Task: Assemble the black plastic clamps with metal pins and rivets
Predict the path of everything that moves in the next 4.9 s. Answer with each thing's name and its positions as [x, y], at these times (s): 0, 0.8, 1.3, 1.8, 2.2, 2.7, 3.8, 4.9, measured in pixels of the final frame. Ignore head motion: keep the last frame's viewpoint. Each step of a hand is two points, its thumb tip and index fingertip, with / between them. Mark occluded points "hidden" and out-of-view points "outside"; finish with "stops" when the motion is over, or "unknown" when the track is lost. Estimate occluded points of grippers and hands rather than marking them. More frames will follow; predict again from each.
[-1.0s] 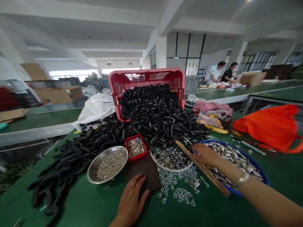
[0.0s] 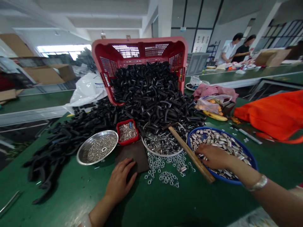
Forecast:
shiny metal sleeve: hidden [181, 168] [174, 167] [163, 157] [155, 159] [151, 163] [144, 159] [152, 152]
small metal hook ring: hidden hidden hidden [158, 159] [151, 158] [148, 162] hidden hidden
left hand: [136, 173]/[136, 163] [163, 166]/[164, 165] [163, 163]/[164, 163] [159, 158]/[158, 161] [152, 157]/[152, 161] [146, 160]/[146, 162] [108, 122]/[103, 120] [142, 124]/[139, 123]

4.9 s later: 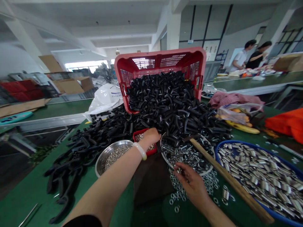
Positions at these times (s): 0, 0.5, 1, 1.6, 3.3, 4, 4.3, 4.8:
black plastic clamp body: hidden [162, 179] [163, 185] [160, 193] [158, 181] [160, 186] [156, 190] [156, 186]
shiny metal sleeve: [179, 170] [175, 154] [164, 160] [165, 167] hidden hidden hidden hidden
left hand: [161, 135]/[157, 134] [159, 161]/[166, 167] [160, 164]/[167, 170] [161, 168]/[169, 179] [156, 168]/[163, 170] [158, 169]/[164, 173] [154, 165]/[160, 179] [156, 166]/[159, 173]
right hand: [177, 173]/[175, 165] [173, 158]/[174, 153] [160, 163]/[161, 158] [161, 171]/[165, 166] [185, 158]/[184, 160] [161, 171]/[158, 166] [156, 175]/[156, 170] [199, 155]/[196, 157]

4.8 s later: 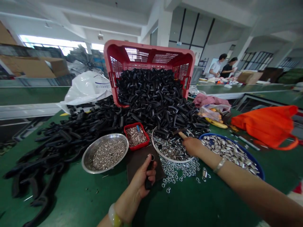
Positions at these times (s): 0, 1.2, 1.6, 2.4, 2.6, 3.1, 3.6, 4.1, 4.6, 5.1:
black plastic clamp body: [150, 173] [143, 168] [147, 166] [146, 166] [148, 164] [148, 162] [143, 161] [143, 161] [146, 162] [147, 161]
shiny metal sleeve: hidden [143, 150] [139, 152] [143, 153] [144, 154] [151, 157] [157, 160] stops
left hand: [150, 155]/[153, 161] [140, 157]/[147, 161] [143, 157]/[149, 161] [146, 153]/[147, 159] [147, 153]/[148, 159] [156, 174]/[150, 164] [143, 143]/[141, 142] [137, 134]/[137, 134] [152, 153]/[152, 154] [153, 156]/[152, 155]
right hand: [186, 145]/[184, 147] [151, 178]/[140, 169] [150, 167]/[149, 159] [151, 154]/[153, 155] [152, 155]/[154, 157] [157, 161]/[150, 154] [182, 144]/[182, 140] [199, 151]/[200, 147] [200, 151]/[199, 146] [200, 150]/[202, 149]

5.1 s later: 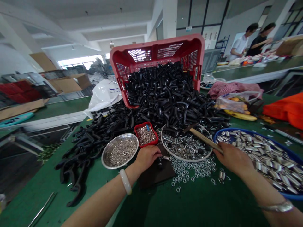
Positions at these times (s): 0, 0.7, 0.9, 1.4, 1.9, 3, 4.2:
wooden-handled hammer: [219, 149] [194, 160] [191, 168] [213, 145] [219, 147] stops
black plastic clamp body: [157, 160] [155, 161] [155, 161] [157, 161] [159, 166] [153, 169] [159, 166]
curved black plastic clamp lever: [80, 189] [80, 189] [80, 189] [80, 189] [74, 177] [142, 171] [154, 166]
shiny metal sleeve: [167, 158] [166, 158] [166, 158] [163, 151] [165, 152] [154, 153] hidden
left hand: [161, 155]/[160, 154] [161, 170]/[155, 155] [161, 170]/[155, 155] [164, 170]/[151, 155] [89, 178]/[96, 175] [136, 152]/[143, 157] [152, 154]/[154, 164]
right hand: [215, 149]/[218, 147] [201, 171]/[190, 153] [202, 176]/[185, 160] [200, 148]/[200, 139] [156, 155]/[157, 156] [146, 159]/[147, 157] [156, 161]/[157, 161]

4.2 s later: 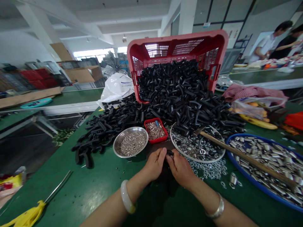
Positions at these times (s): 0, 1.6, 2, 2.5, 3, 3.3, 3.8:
black plastic clamp body: [169, 161] [165, 157] [160, 159] [160, 159] [160, 160] stops
curved black plastic clamp lever: [165, 161] [166, 149] [161, 151] [161, 151] [161, 152] stops
left hand: [166, 148]/[166, 159] [169, 160]/[167, 143] [154, 134]/[151, 133] [157, 137]/[155, 138] [154, 137]/[152, 135] [153, 133]/[152, 133] [162, 149]/[164, 149]
right hand: [168, 155]/[168, 156] [159, 133]/[159, 133] [161, 132]/[161, 132] [176, 149]/[175, 151] [177, 153]/[173, 154] [178, 154]/[173, 152] [179, 157]/[173, 151]

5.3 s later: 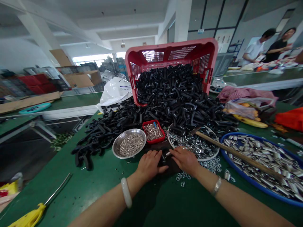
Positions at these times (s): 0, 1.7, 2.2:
curved black plastic clamp lever: [164, 152] [166, 161] [166, 160]
blue-handled punch tool: hidden [152, 123] [169, 137]
left hand: [167, 166]/[162, 152] [157, 150]/[154, 145] [156, 149]/[153, 146]
right hand: [175, 157]/[170, 152] [152, 127]/[154, 125] [164, 143]/[166, 143]

